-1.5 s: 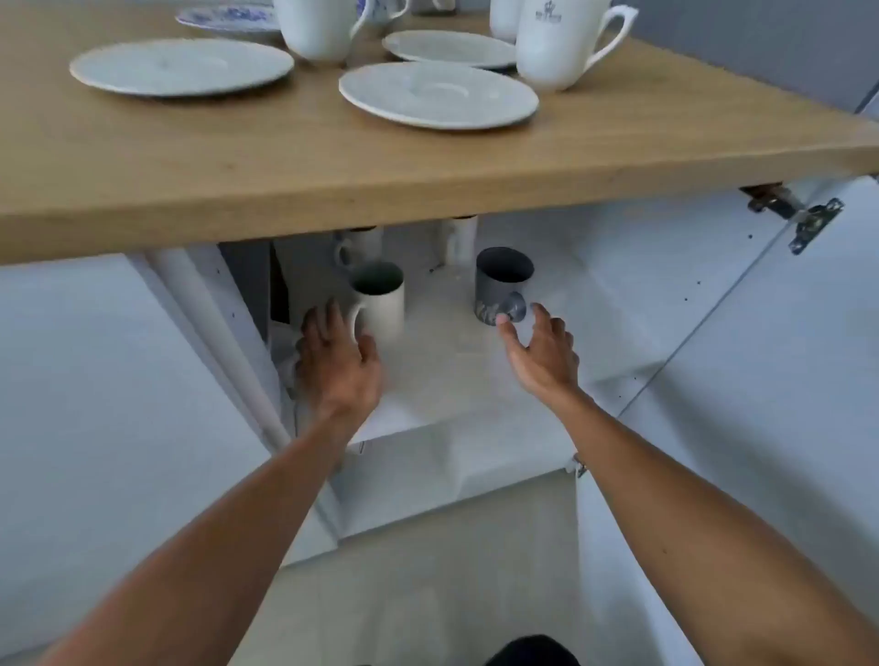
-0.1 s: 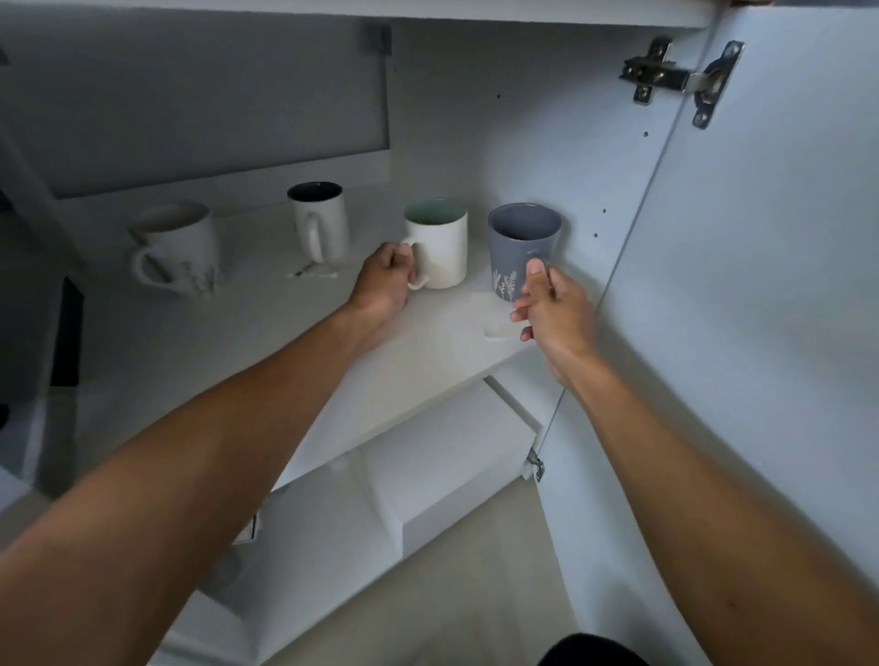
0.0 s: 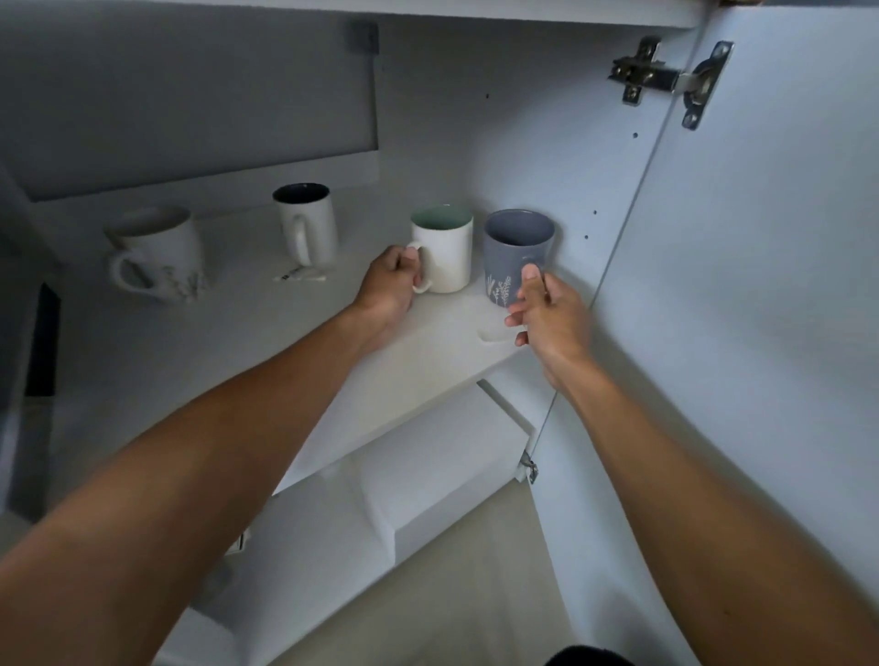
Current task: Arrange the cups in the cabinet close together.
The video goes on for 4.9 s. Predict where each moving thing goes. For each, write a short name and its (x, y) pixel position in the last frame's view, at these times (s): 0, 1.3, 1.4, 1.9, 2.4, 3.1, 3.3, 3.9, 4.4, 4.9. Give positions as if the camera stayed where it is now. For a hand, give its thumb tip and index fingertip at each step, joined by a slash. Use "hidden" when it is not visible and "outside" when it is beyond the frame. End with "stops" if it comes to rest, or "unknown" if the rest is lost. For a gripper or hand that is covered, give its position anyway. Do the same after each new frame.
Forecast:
white mug with green interior: (442, 247) (470, 231) stops
white mug with black interior: (305, 224) (305, 224) (305, 224) (305, 224) (305, 224) (304, 214) (307, 217) (415, 196) (431, 203) (438, 205)
white mug with plant print: (159, 254) (159, 254) (159, 254) (159, 254) (159, 254) (165, 252) (176, 244) (324, 191) (377, 189) (396, 193)
left hand: (409, 251)/(413, 271) (425, 240)/(406, 218) (416, 244)/(394, 216) (315, 289)/(282, 248) (163, 272)/(105, 242) (98, 254)/(113, 272) (116, 249)/(134, 265) (290, 193)/(301, 200) (343, 186)/(355, 195) (363, 192)/(373, 204)
right hand: (531, 263)/(517, 292) (506, 276)/(548, 263) (497, 283)/(558, 251) (380, 276)/(435, 215) (319, 271)/(358, 236) (295, 237)/(288, 251) (314, 238)/(305, 245) (402, 234)/(386, 235) (416, 231)/(407, 234) (420, 231)/(417, 230)

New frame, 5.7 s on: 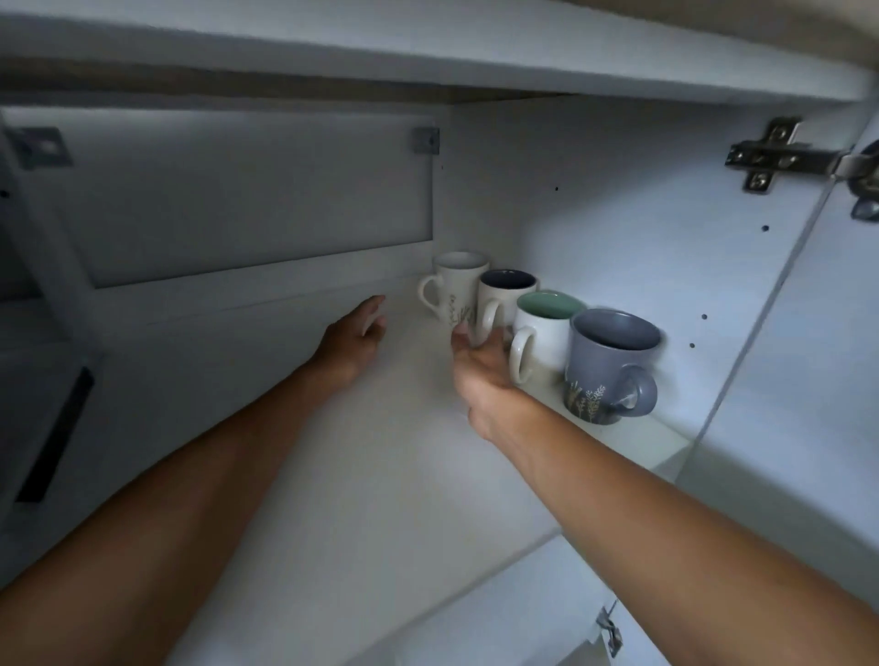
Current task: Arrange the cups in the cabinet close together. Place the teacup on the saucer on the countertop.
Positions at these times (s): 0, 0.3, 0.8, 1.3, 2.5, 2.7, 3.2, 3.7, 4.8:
left hand: (381, 319)/(382, 298) (347, 360)/(326, 321) (320, 479)/(270, 391) unknown
right hand: (466, 320)/(507, 313) (436, 340)/(467, 324) (407, 465)/(478, 348) unknown

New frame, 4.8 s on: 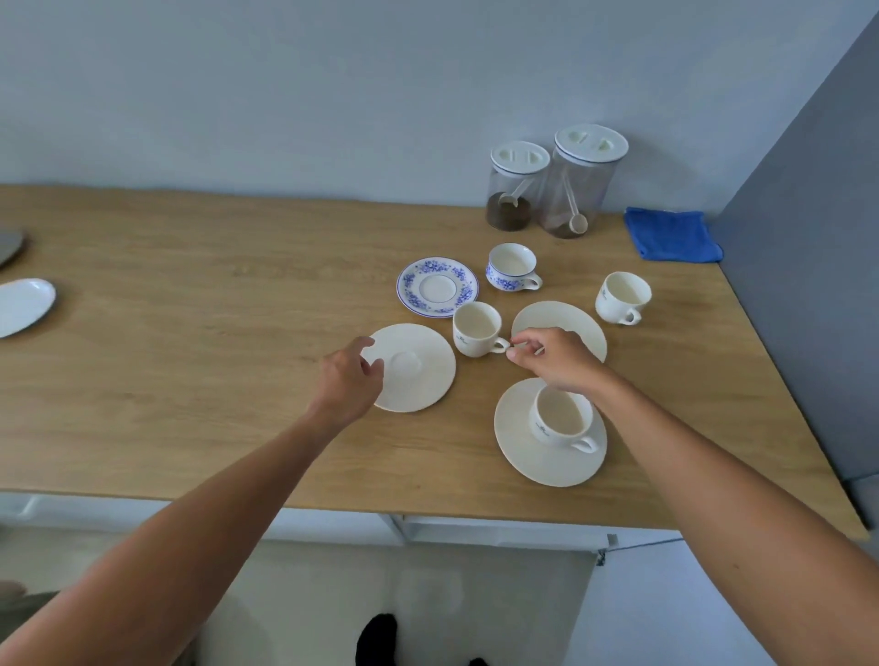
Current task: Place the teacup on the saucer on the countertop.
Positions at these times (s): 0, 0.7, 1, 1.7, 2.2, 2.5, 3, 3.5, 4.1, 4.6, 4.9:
white teacup with logo: (477, 330) (472, 322) (419, 330) (404, 350) stops
blue floral teacup: (511, 268) (511, 268) (511, 268) (511, 268) (511, 268) (511, 268) (511, 267) (496, 257) (440, 276) stops
left hand: (375, 360)/(373, 341) (362, 372)/(357, 361) (360, 371)/(357, 360) (361, 373)/(357, 365) (360, 369)/(355, 365) (348, 324)/(344, 328) (399, 282)/(394, 282) stops
right hand: (509, 350)/(509, 346) (495, 334)/(500, 339) (449, 340)/(451, 344) (434, 362)/(437, 364) (436, 349)/(449, 336) (508, 291)/(518, 284) (535, 276)/(539, 280) (517, 270)/(512, 273) (465, 284)/(461, 290) (465, 288)/(463, 291) (465, 285)/(469, 279)

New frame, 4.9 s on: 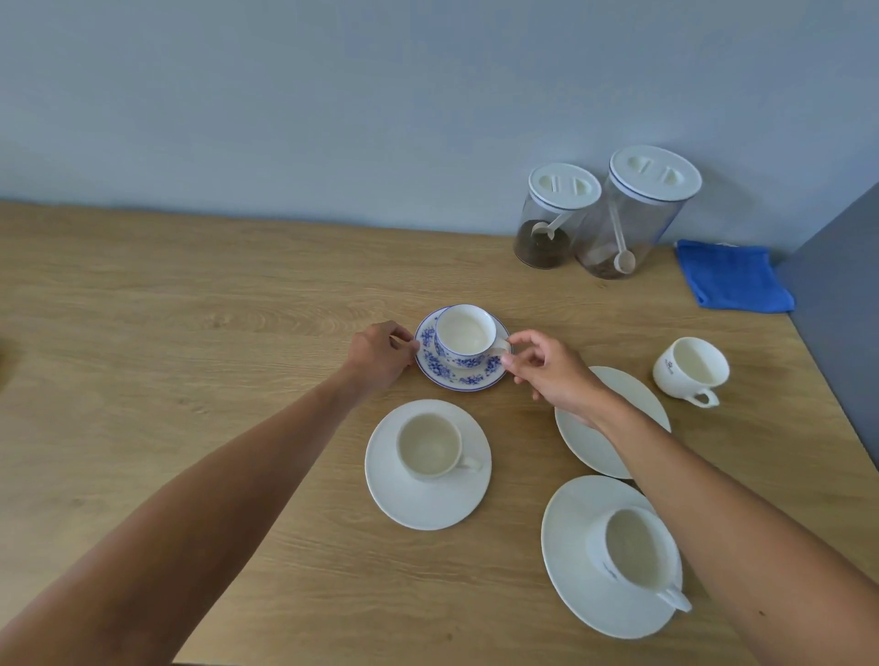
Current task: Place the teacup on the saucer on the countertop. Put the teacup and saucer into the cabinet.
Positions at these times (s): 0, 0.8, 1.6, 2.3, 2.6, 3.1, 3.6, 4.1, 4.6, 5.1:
white teacup with logo: (635, 549) (635, 549) (635, 549) (635, 549) (635, 549) (635, 549) (635, 549) (631, 530) (643, 536) (644, 647)
white saucer: (610, 558) (610, 558) (610, 558) (610, 558) (610, 558) (610, 558) (610, 558) (607, 548) (619, 552) (614, 651)
white teacup with logo: (691, 369) (691, 369) (689, 362) (627, 404) stops
left hand: (416, 341)/(411, 344) (567, 378)/(553, 370) (560, 402)/(551, 401) (561, 402)/(552, 402) (561, 402)/(552, 404) (563, 432)/(547, 432) (559, 510)/(555, 506) (576, 539)/(560, 483) (589, 544)/(567, 483) (571, 657)/(552, 572)
right hand: (501, 355)/(504, 344) (722, 394)/(722, 397) (723, 394)/(715, 395) (672, 434)/(666, 441) (672, 437)/(663, 433) (688, 479)/(686, 458) (670, 555)/(661, 517) (657, 558)/(662, 503) (667, 562)/(680, 503) outside/(684, 590)

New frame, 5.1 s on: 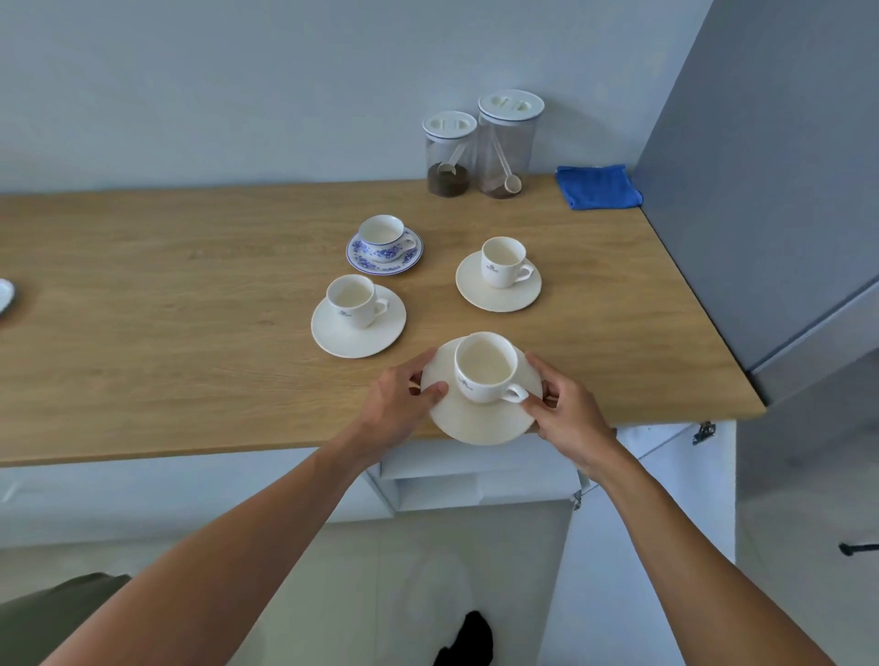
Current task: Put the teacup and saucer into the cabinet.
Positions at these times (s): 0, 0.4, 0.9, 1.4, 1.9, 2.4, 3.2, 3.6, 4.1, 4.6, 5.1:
white teacup with logo: (486, 367) (440, 499) (464, 542) (501, 462) (511, 396) (513, 352) (510, 330) (510, 333) (504, 363) hidden hidden
white saucer: (482, 394) (435, 525) (456, 563) (496, 480) (508, 414) (509, 368) (506, 347) (506, 349) (503, 376) (503, 376) hidden
left hand: (442, 384)/(434, 346) (392, 508)/(393, 457) (424, 542)/(422, 499) (476, 466)/(474, 441) (490, 407)/(483, 385) (493, 364)/(488, 345) (492, 340)/(487, 324) (487, 339)/(482, 325) (479, 389)/(476, 366) (454, 477)/(452, 437) (417, 496)/(414, 437)
right hand: (513, 392)/(528, 352) (479, 527)/(495, 473) (493, 564)/(508, 523) (521, 478)/(532, 455) (529, 411)/(539, 393) (525, 363)/(536, 352) (526, 343)/(532, 345) (527, 348)/(538, 344) (519, 400)/(530, 380) (511, 487)/(530, 458) (505, 510)/(527, 463)

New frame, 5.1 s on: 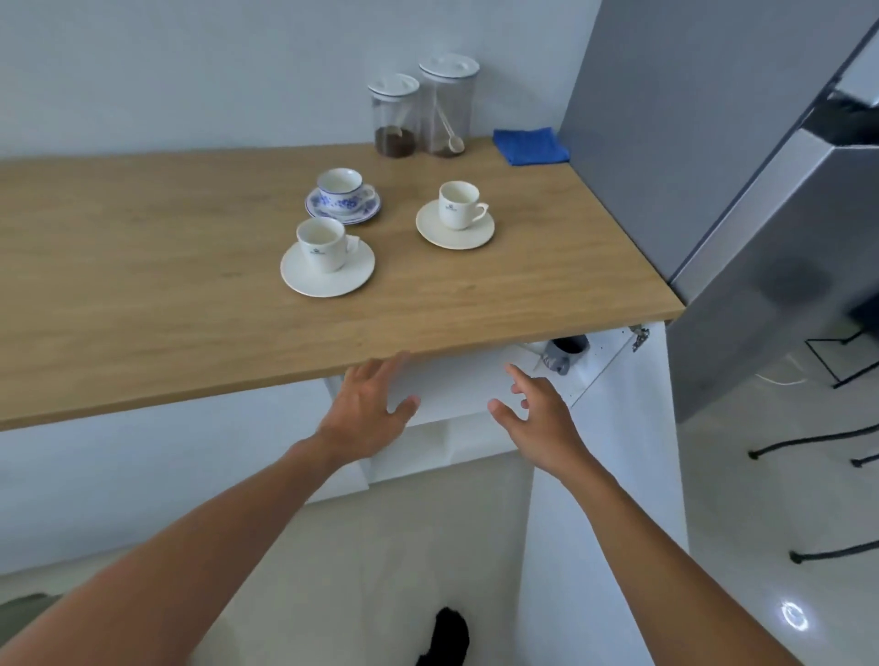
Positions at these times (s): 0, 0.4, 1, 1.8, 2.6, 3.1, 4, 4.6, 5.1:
white teacup with logo: (323, 244) (323, 244) (325, 243) (333, 241) (419, 301) (455, 415) (452, 380) (437, 334) (418, 309)
white saucer: (327, 266) (327, 266) (331, 269) (335, 269) (419, 333) (452, 445) (451, 396) (437, 348) (417, 323)
left hand: (413, 398)/(403, 349) (337, 343)/(316, 302) (303, 278)/(278, 240) (308, 274)/(305, 240) (392, 348)/(384, 303) (420, 460)/(422, 407) (434, 404)/(432, 386) (424, 353)/(408, 330) (404, 327)/(389, 304)
right hand: (493, 400)/(505, 362) (422, 314)/(426, 281) (355, 266)/(363, 240) (360, 269)/(370, 241) (450, 332)/(450, 295) (483, 447)/(495, 401) (468, 396)/(470, 375) (448, 350)/(456, 332) (428, 324)/(441, 304)

